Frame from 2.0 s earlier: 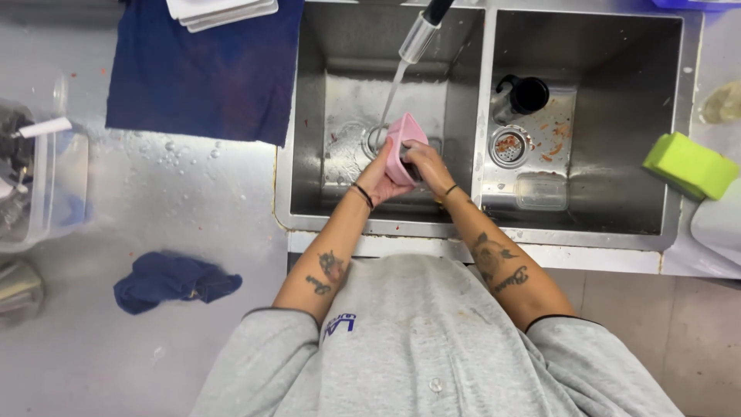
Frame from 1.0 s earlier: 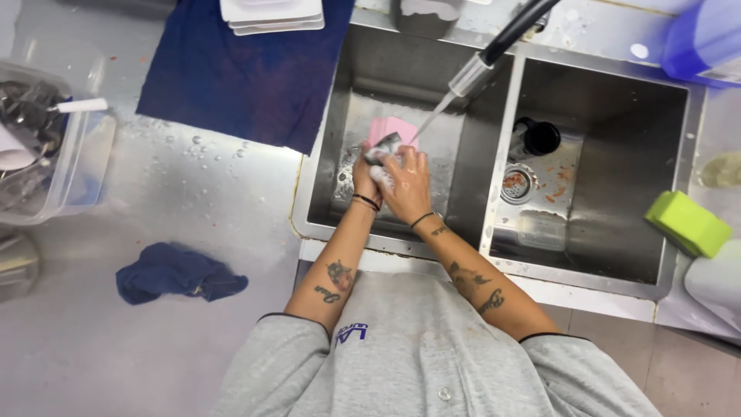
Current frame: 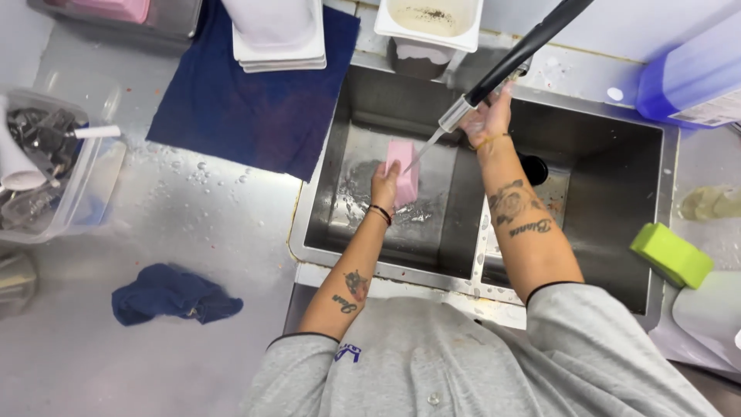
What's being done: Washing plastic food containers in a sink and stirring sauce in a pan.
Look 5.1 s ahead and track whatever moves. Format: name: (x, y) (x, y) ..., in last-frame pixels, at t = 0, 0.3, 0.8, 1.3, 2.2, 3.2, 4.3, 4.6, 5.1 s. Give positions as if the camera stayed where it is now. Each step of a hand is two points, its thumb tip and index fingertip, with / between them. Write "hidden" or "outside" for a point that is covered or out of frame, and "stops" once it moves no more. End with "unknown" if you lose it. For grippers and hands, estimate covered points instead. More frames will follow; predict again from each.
pink plastic container: (402, 171) (393, 163) (399, 183) (408, 156) (398, 153) (403, 151) (399, 149) (393, 154) (394, 152)
grey scouring sponge: (489, 76) (472, 65) stops
left hand: (401, 159)/(399, 164) (381, 160)/(389, 161) (379, 172)/(395, 179) (410, 155)/(404, 142) (376, 144)/(399, 158) (369, 142)/(398, 162) (368, 147)/(394, 168) (375, 144)/(396, 156) (363, 146)/(391, 160)
right hand: (497, 85)/(482, 85) (399, 165)/(406, 150) (400, 146)/(411, 149) (413, 152)/(405, 154) (397, 194)/(398, 184) (386, 183)/(383, 170) (378, 178)/(374, 163) (370, 178)/(367, 162) (383, 189)/(384, 175)

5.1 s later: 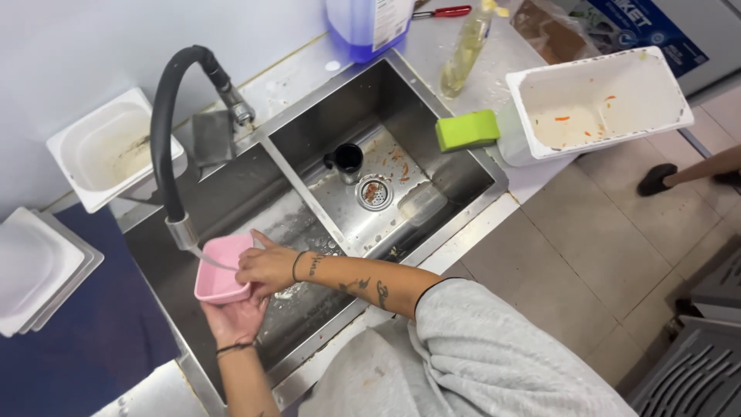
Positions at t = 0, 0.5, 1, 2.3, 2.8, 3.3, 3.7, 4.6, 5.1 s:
pink plastic container: (226, 268) (239, 260) (243, 300) outside outside hidden hidden hidden hidden
left hand: (202, 286)/(240, 267) (212, 278)/(246, 249) (237, 306)/(226, 312) outside outside outside outside outside outside
right hand: (253, 296)/(243, 285) (234, 281)/(228, 271) (256, 302)/(248, 299) outside (123, 384)/(111, 371) (284, 363)/(265, 356) outside outside outside

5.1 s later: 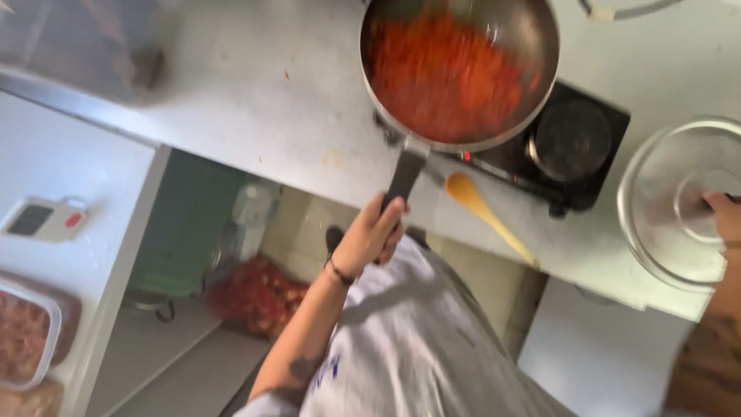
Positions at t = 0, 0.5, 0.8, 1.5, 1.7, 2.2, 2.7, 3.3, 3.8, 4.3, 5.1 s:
round metal pan lid: (700, 204) (657, 213) (642, 213) stops
black-handled frying pan with red sauce: (460, 56) (449, 68) stops
wooden spoon: (489, 217) (489, 217) (482, 212) (599, 181) (592, 74) (485, 82) (477, 76) (489, 19) (537, 46) (487, 52) (490, 63)
left hand: (399, 201)/(405, 211) (383, 216)/(391, 227) (383, 217)/(390, 212) (379, 217)/(391, 218) (387, 220)/(398, 217) (388, 223)/(398, 223) (387, 222)/(395, 224) (384, 222)/(396, 216) (382, 222)/(386, 229) (386, 222)/(393, 227) (384, 221)/(383, 229)
right hand: (701, 184)/(715, 198) (623, 203)/(632, 206) (506, 232)/(509, 218) (619, 211)/(636, 172) (603, 89)/(589, 77) (489, 86)/(466, 86) (452, 82)/(443, 79) (474, 27)/(459, 26) (546, 43)/(523, 50) (480, 61)/(462, 68) (481, 73)/(456, 71)

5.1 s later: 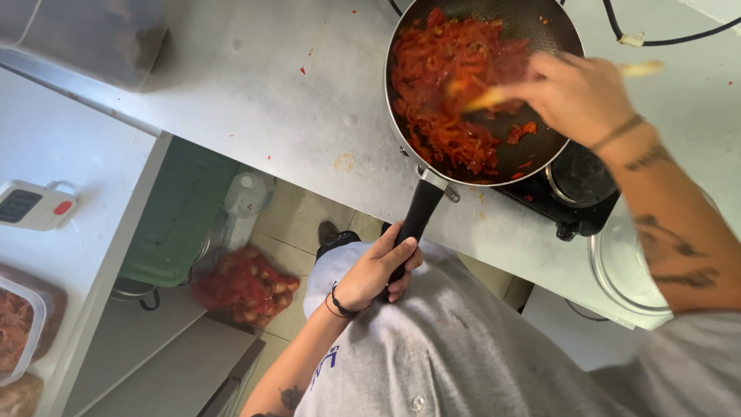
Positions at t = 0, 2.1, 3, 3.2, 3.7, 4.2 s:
wooden spoon: (533, 88) (447, 20) (577, 104) (512, 133) (514, 112) (460, 98)
left hand: (413, 240)/(410, 248) (407, 242)/(417, 223) (410, 241)/(416, 243) (410, 242)/(419, 241) (403, 238)/(403, 245) (392, 228)/(392, 237)
right hand: (520, 97)/(494, 92) (472, 42)/(483, 46) (591, 96)/(569, 108) (509, 140)/(482, 134) (522, 116)/(508, 111) (467, 107)/(455, 92)

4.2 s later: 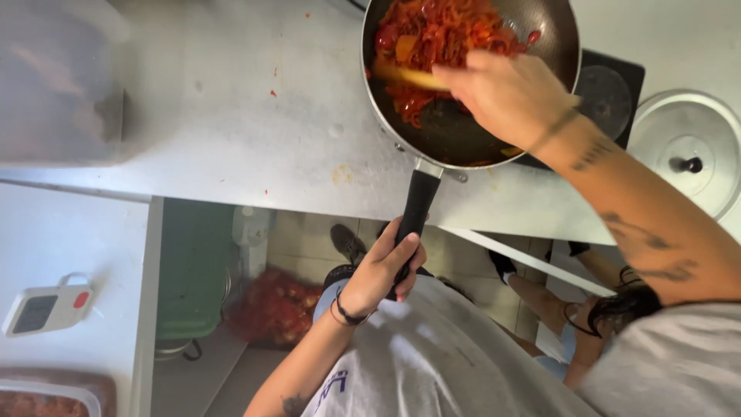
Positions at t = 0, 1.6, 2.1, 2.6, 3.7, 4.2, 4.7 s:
wooden spoon: (446, 82) (505, 91) (514, 75) (522, 58) (488, 65) (497, 48) (520, 21)
left hand: (413, 236)/(415, 244) (415, 236)/(428, 227) (411, 238)/(424, 227) (413, 237)/(418, 239) (413, 240)/(427, 229) stops
right hand: (455, 90)/(438, 77) (515, 81)/(488, 81) unknown

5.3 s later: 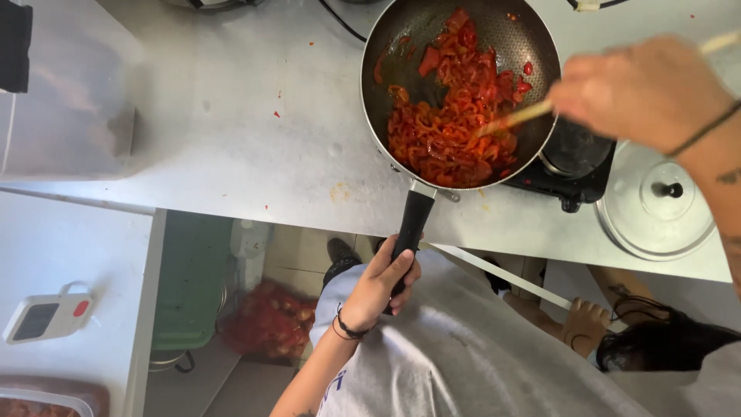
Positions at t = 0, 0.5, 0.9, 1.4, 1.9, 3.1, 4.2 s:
wooden spoon: (550, 105) (534, 100) (556, 93) (541, 146) (551, 148) (297, 179) (297, 179)
left hand: (409, 251)/(417, 249) (411, 247)/(423, 239) (402, 255)/(401, 264) (412, 251)/(416, 254) (399, 246)/(412, 235) (301, 330)/(297, 307) (319, 318)/(319, 288)
right hand: (548, 105)/(571, 108) (530, 96)/(531, 94) (570, 95)/(558, 84) (570, 179)/(563, 154) (559, 191)/(563, 168) (412, 161)/(396, 152) (403, 173)/(415, 171)

